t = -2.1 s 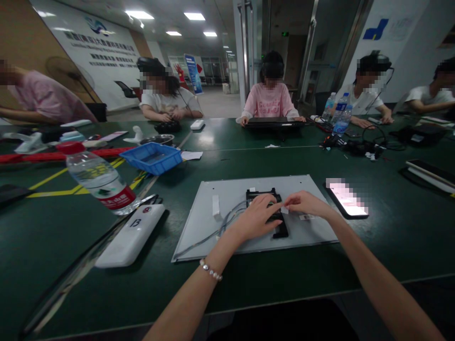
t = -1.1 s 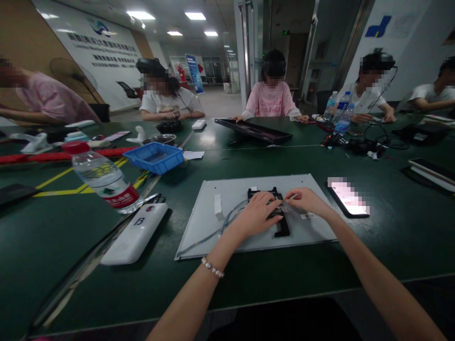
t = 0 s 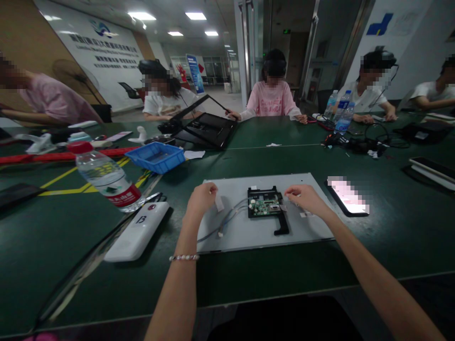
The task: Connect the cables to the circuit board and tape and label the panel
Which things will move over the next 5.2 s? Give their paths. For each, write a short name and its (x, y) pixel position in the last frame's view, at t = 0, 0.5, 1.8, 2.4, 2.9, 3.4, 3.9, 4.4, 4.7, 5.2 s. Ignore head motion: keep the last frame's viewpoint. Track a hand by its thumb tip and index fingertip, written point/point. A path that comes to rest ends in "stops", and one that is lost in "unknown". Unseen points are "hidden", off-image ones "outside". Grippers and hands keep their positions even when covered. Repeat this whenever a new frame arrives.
long white tape strip: (219, 203) (233, 210) (235, 214) (235, 214) (234, 211) (231, 210) hidden hidden hidden hidden
small white tape piece: (284, 207) (284, 207) (284, 207) (284, 207) (284, 207) (284, 207) (283, 206) (298, 199) (299, 198) hidden
left hand: (214, 193)/(218, 191) (228, 199)/(229, 199) (230, 210)/(232, 210) (230, 209)/(231, 209) (228, 204)/(231, 202) (230, 195)/(231, 196) (246, 212)/(245, 217) (235, 202)/(227, 209) (240, 201)/(230, 211) (256, 209)/(251, 183)
right hand: (289, 195)/(285, 196) (283, 194)/(276, 192) (242, 230)/(241, 231) (237, 236)/(238, 232) (239, 234)/(238, 232) (288, 191)/(283, 189) (286, 208)/(283, 206) (303, 196)/(301, 198) (303, 192)/(302, 191) (269, 188)/(264, 182)

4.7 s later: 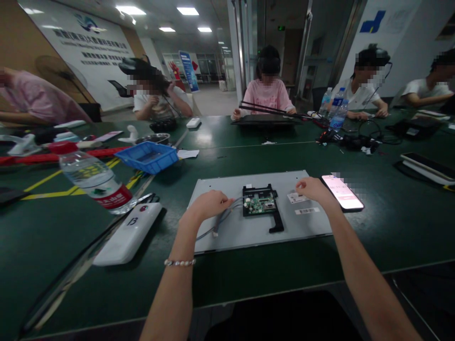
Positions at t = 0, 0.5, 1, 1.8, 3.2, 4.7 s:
small white tape piece: (249, 186) (249, 186) (249, 186) (281, 182) (277, 182) (276, 184)
left hand: (234, 201)/(224, 211) (250, 208)/(245, 182) (253, 218)/(248, 187) (253, 215)/(247, 185) (250, 211)/(244, 186) (250, 211)/(244, 187)
right hand: (298, 190)/(296, 189) (263, 187)/(259, 181) (253, 186)/(252, 187) (288, 182)/(284, 179) (281, 187)/(277, 186) (281, 186)/(277, 187)

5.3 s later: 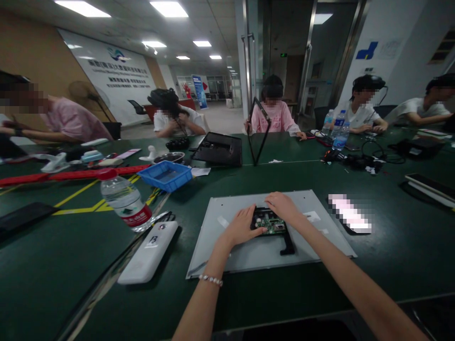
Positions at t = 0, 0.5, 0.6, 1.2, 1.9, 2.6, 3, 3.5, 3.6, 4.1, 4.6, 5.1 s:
smartphone with lit screen: (350, 214) (350, 214) (350, 214) (350, 214) (350, 214) (348, 195) (349, 190) (348, 190) (348, 190) (347, 201) (347, 207) (349, 210)
right hand: (268, 202)/(266, 203) (262, 207)/(261, 210) (262, 206)/(261, 209) (260, 207)/(258, 206) (321, 199)/(328, 183) (341, 199)/(355, 179) (343, 195)/(356, 177) (342, 195)/(355, 178) (342, 196)/(355, 179) (339, 203)/(352, 186) (337, 206)/(354, 189) (320, 206)/(319, 197)

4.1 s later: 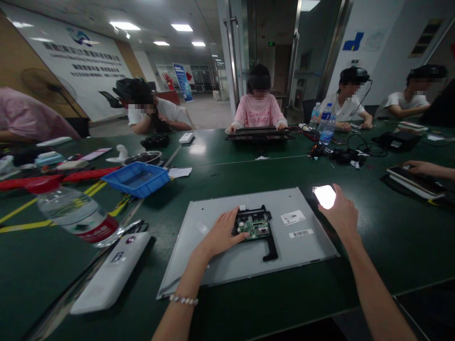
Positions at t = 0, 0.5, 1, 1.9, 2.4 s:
smartphone with lit screen: (331, 203) (331, 208) (333, 212) stops
small white tape piece: hidden hidden hidden (283, 221) (273, 229)
left hand: (246, 234)/(241, 207) (247, 235)/(241, 208) (247, 235)/(241, 208) (254, 232)/(252, 207) (270, 243)/(274, 226)
right hand: (324, 204)/(336, 186) (322, 207)/(338, 189) (305, 208)/(305, 198) (288, 219)/(286, 219) (278, 227)/(277, 226)

